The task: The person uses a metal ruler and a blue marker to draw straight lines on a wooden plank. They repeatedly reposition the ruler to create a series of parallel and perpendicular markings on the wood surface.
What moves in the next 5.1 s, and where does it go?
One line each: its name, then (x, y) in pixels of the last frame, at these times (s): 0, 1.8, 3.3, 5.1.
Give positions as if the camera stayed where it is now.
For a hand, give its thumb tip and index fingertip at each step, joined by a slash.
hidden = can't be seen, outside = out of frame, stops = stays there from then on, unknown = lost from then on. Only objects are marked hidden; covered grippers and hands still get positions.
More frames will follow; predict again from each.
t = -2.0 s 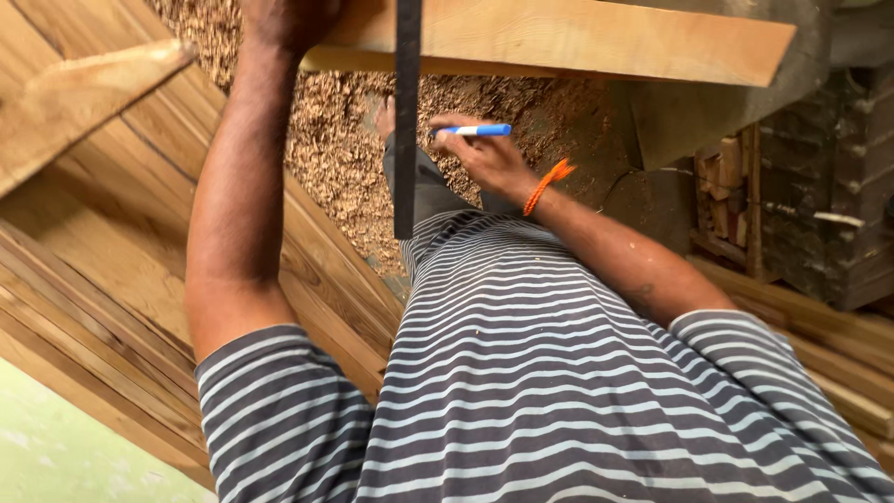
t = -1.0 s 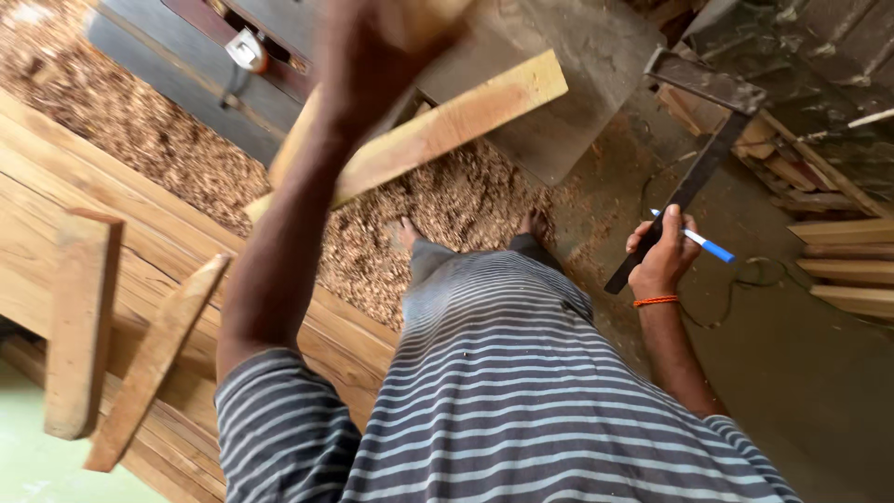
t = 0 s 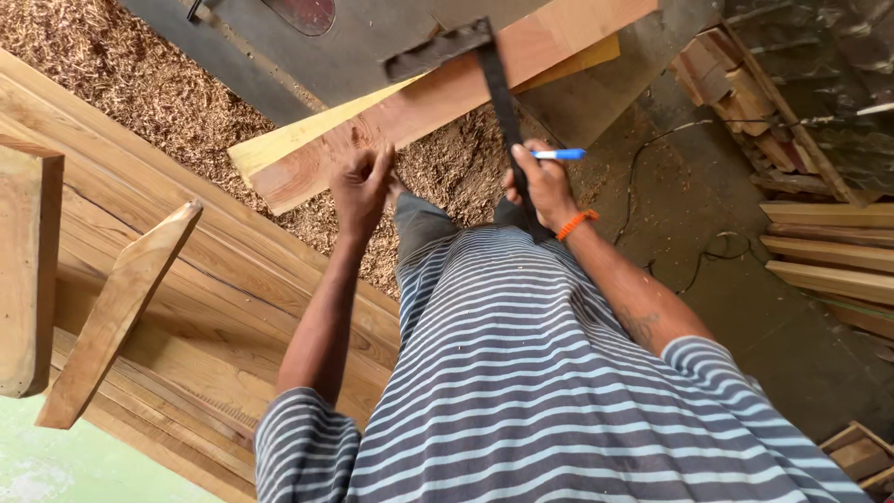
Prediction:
blue and white marker: (553, 154) (505, 64) (561, 35) (552, 43)
reddish wooden plank: (454, 87) (416, 80) stops
right hand: (516, 148)/(517, 160) (475, 74)/(475, 77) (519, 32)/(513, 42) (519, 42)/(505, 29)

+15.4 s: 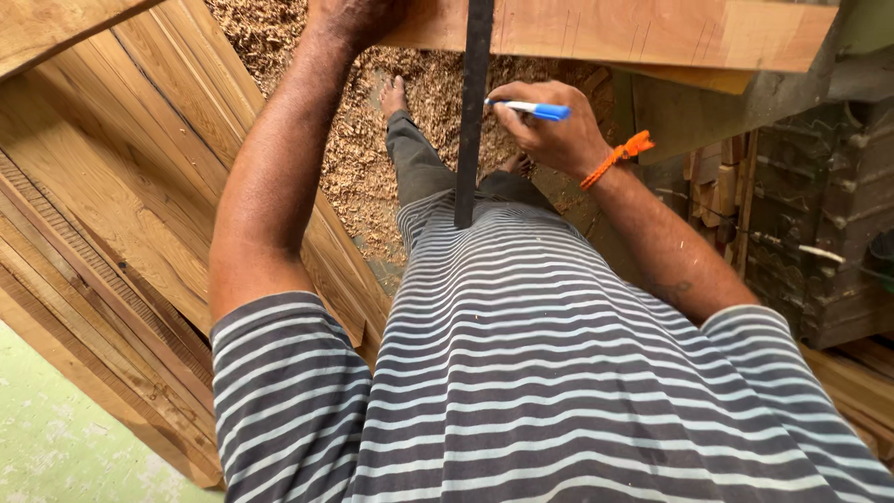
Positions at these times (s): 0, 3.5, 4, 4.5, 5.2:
black metal try square ruler: hidden hidden hidden (418, 104) (718, 241)
blue and white marker: (531, 108) (504, 51) (488, 123) (469, 143) (688, 288)
reddish wooden plank: (573, 25) (573, 25) (573, 25) (573, 25) (609, 45)
right hand: (503, 101)/(497, 96) (468, 45)/(462, 24) (467, 128)/(463, 122) (444, 155)/(439, 159) (689, 257)/(677, 260)

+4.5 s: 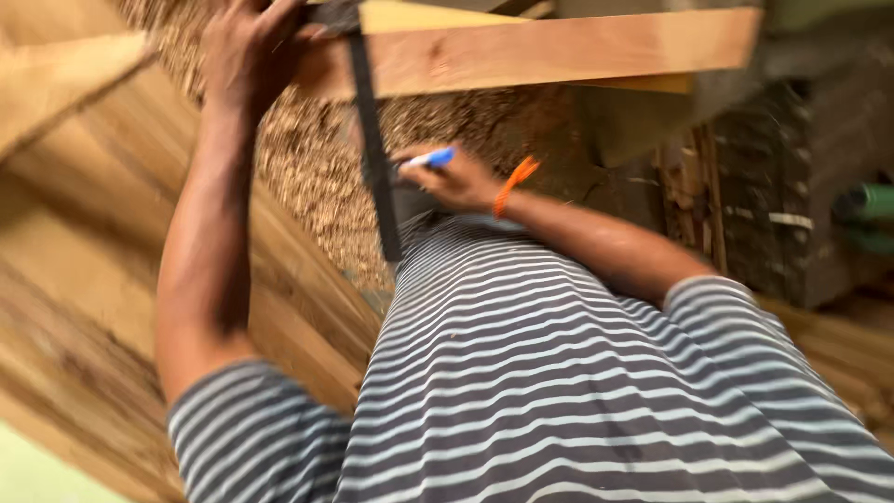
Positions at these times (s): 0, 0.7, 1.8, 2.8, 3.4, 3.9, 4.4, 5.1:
black metal try square ruler: (370, 126) (684, 233) (553, 139) (545, 136) (542, 139) (549, 142) (548, 143) (548, 123)
blue and white marker: (426, 159) (661, 282) (557, 195) (609, 132) (597, 135) (637, 131) (613, 133) (610, 143)
reddish wooden plank: (531, 53) (543, 53) outside stops
left hand: (309, 29)/outside (509, 110)/(549, 3) (525, 79)/(549, 21) (528, 37)/outside (527, 41)/outside (541, 40)/(540, 2) (539, 43)/(546, 6) (532, 35)/(536, 5)
right hand: (402, 173)/(398, 177) (658, 251)/(647, 255) (544, 176)/(539, 174) (599, 110)/(595, 99) (580, 118)/(575, 114) (626, 107)/(617, 94) (606, 112)/(600, 100) (599, 128)/(589, 119)

